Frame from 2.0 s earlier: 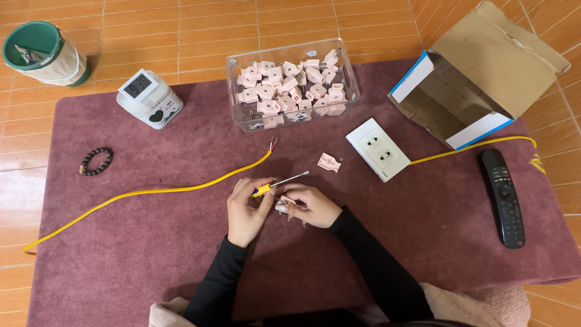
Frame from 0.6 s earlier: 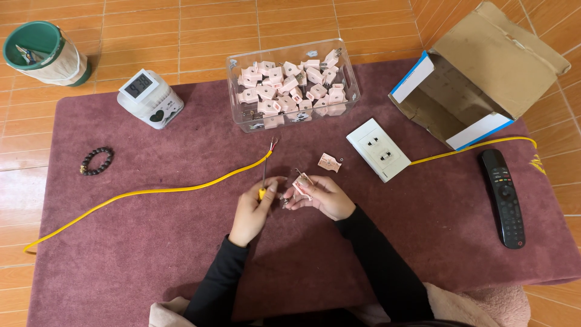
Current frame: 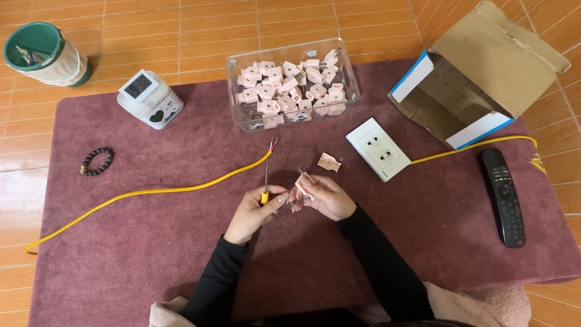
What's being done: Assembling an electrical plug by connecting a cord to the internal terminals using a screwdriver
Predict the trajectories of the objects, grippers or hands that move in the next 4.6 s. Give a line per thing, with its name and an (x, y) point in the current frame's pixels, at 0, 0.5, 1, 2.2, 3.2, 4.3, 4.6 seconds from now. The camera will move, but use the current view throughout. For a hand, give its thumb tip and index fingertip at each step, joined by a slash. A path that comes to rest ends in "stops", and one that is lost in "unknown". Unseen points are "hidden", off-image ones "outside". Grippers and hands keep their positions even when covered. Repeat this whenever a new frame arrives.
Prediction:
yellow-handled screwdriver: (265, 189) (265, 189) (263, 188) (263, 189) (271, 191) (273, 191) (277, 193)
pink plug body with metal prongs: (305, 185) (307, 184) (307, 183) (296, 200) (297, 216) (319, 170) (318, 169)
right hand: (305, 181)/(301, 193) (307, 181)/(303, 193) (307, 178)/(300, 191) (295, 191)/(299, 210) (291, 217)/(293, 223) (313, 171)/(315, 165) (314, 173)/(314, 165)

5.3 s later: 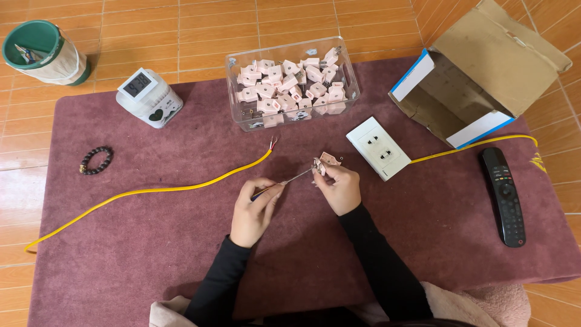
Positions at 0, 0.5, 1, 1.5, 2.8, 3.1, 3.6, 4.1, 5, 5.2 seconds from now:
yellow-handled screwdriver: (281, 184) (280, 184) (282, 183) (284, 182) (273, 180) (273, 182) (286, 170) stops
pink plug body with metal prongs: (319, 167) (319, 166) (321, 167) (320, 167) (322, 164) (319, 171) (300, 190) (302, 190) (307, 185) (310, 184)
pink plug cover half: (330, 160) (330, 160) (330, 160) (330, 160) (329, 159) (324, 163) (287, 190) stops
left hand: (279, 192)/(284, 185) (264, 185)/(272, 174) (274, 190)/(279, 180) (277, 192)/(284, 184) (271, 187)/(270, 182) (270, 191)/(269, 184) (290, 200)/(285, 175) (293, 203)/(282, 171) (291, 201)/(285, 175) (292, 202)/(288, 175)
right hand: (314, 171)/(316, 160) (315, 171)/(318, 161) (316, 172)/(318, 161) (314, 172)/(318, 162) (315, 169)/(322, 165) (315, 176)/(320, 170) (296, 189)/(292, 186) (298, 188)/(292, 186) (302, 186)/(297, 181) (306, 184)/(300, 180)

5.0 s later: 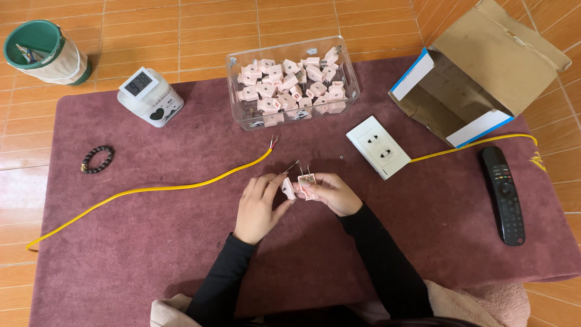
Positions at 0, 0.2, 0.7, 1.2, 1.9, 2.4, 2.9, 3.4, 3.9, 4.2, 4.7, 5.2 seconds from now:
pink plug body with metal prongs: (308, 185) (310, 184) (323, 169) (311, 183) (304, 183) (300, 187) (296, 188) (297, 186) (294, 194) (289, 195) (292, 216) (282, 196)
pink plug cover half: (288, 188) (289, 190) (289, 192) (287, 189) (286, 189) (291, 191) (294, 188) (297, 185) (294, 192) (289, 193) (294, 218) (284, 196)
left hand: (291, 201)/(285, 175) (293, 202)/(289, 175) (299, 207)/(284, 184) (296, 199)/(287, 171) (296, 200)/(283, 177) (296, 204)/(289, 182) (297, 202)/(294, 183) (294, 199)/(282, 173) (287, 192)/(284, 175) (286, 194)/(287, 189) (284, 214)/(293, 198) (286, 194)/(278, 192)
right hand: (303, 186)/(297, 181) (307, 184)/(301, 181) (318, 163)/(311, 168) (308, 180)/(300, 182) (301, 183)/(297, 181) (293, 205)/(290, 192) (291, 201)/(289, 190) (295, 196)/(291, 187) (292, 204)/(288, 195) (289, 205)/(285, 195) (296, 211)/(297, 217) (285, 208)/(283, 197)

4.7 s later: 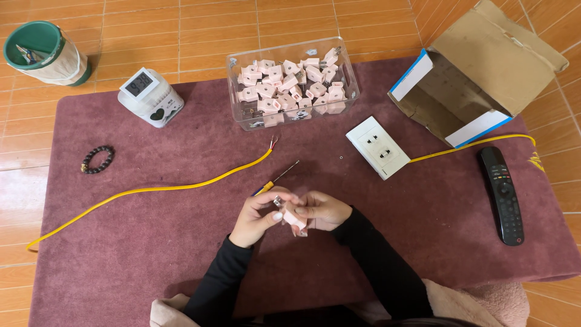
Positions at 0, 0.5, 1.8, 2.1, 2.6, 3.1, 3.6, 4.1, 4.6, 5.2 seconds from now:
yellow-handled screwdriver: (273, 182) (273, 182) (260, 169) (255, 172) (244, 192) (264, 196) (255, 192) (260, 182) (263, 182) (258, 177)
pink plug body with metal prongs: (292, 216) (282, 196) (314, 170) (292, 183) (320, 159) (314, 165) (306, 172) (303, 174) (304, 174) (311, 168)
pink plug cover half: (294, 218) (284, 196) (314, 170) (292, 183) (320, 159) (314, 165) (306, 171) (303, 174) (304, 174) (311, 168)
small metal screw: hidden hidden (285, 197) (285, 197) (285, 197) (288, 196) (298, 193) (301, 173) (304, 175) (311, 170)
left hand: (284, 214)/(293, 197) (286, 194)/(278, 192) (254, 176)/(256, 168) (240, 175)/(247, 172) (255, 187)/(251, 184) (273, 194)/(270, 191) (239, 187)/(248, 186) (243, 184)/(252, 177) (247, 183)/(257, 177) (249, 176)/(256, 172)
right hand: (296, 211)/(297, 217) (285, 208)/(283, 197) (313, 173)/(322, 169) (291, 190)/(298, 182) (320, 163)/(318, 161) (311, 171)/(311, 166) (306, 181)/(306, 173) (304, 184)/(303, 177) (305, 183)/(304, 176) (311, 177)/(310, 169)

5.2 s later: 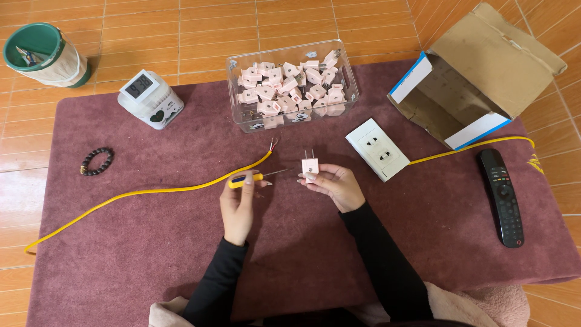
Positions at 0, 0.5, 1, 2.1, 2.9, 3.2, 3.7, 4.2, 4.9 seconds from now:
yellow-handled screwdriver: (258, 177) (270, 181) (265, 178) (264, 180) (253, 177) (253, 177) (253, 178) (243, 162) (272, 185)
pink plug body with metal prongs: (310, 168) (320, 161) (314, 166) (310, 171) (314, 168) (314, 169) (315, 169) (314, 172) (290, 197)
pink plug cover half: (310, 168) (320, 161) (314, 166) (311, 171) (315, 168) (315, 169) (316, 169) (314, 172) (290, 197)
left hand: (248, 176)/(255, 172) (267, 182)/(270, 175) (258, 179)/(264, 173) (249, 180)/(260, 175) (236, 175)/(248, 174) (237, 176)/(248, 174) (237, 176)/(248, 174) (236, 174)/(242, 161) (289, 195)/(286, 190)
right hand: (311, 177)/(310, 169) (318, 169)/(318, 162) (316, 175)/(314, 165) (314, 177)/(308, 172) (318, 174)/(316, 168) (317, 174)/(318, 170) (320, 172)/(321, 173) (314, 179)/(312, 172) (292, 208)/(294, 202)

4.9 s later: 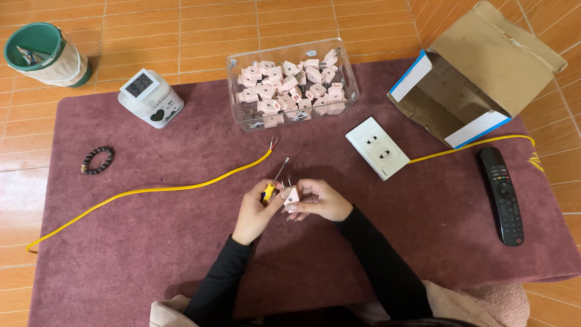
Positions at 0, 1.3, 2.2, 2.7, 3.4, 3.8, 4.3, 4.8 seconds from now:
yellow-handled screwdriver: (272, 184) (270, 183) (282, 193) (278, 187) (279, 184) stops
pink plug body with metal prongs: (290, 196) (295, 184) (315, 162) stops
pink plug cover half: (290, 196) (295, 184) (315, 162) stops
left hand: (289, 194)/(286, 189) (285, 190)/(282, 184) (278, 200)/(284, 190) (269, 189)/(278, 189) (263, 181)/(265, 166) (263, 183)/(269, 172) (278, 190)/(279, 175) (283, 191)/(282, 176)
right hand: (292, 207)/(294, 201) (298, 194)/(295, 185) (312, 174)/(315, 162) (312, 173)/(319, 161) stops

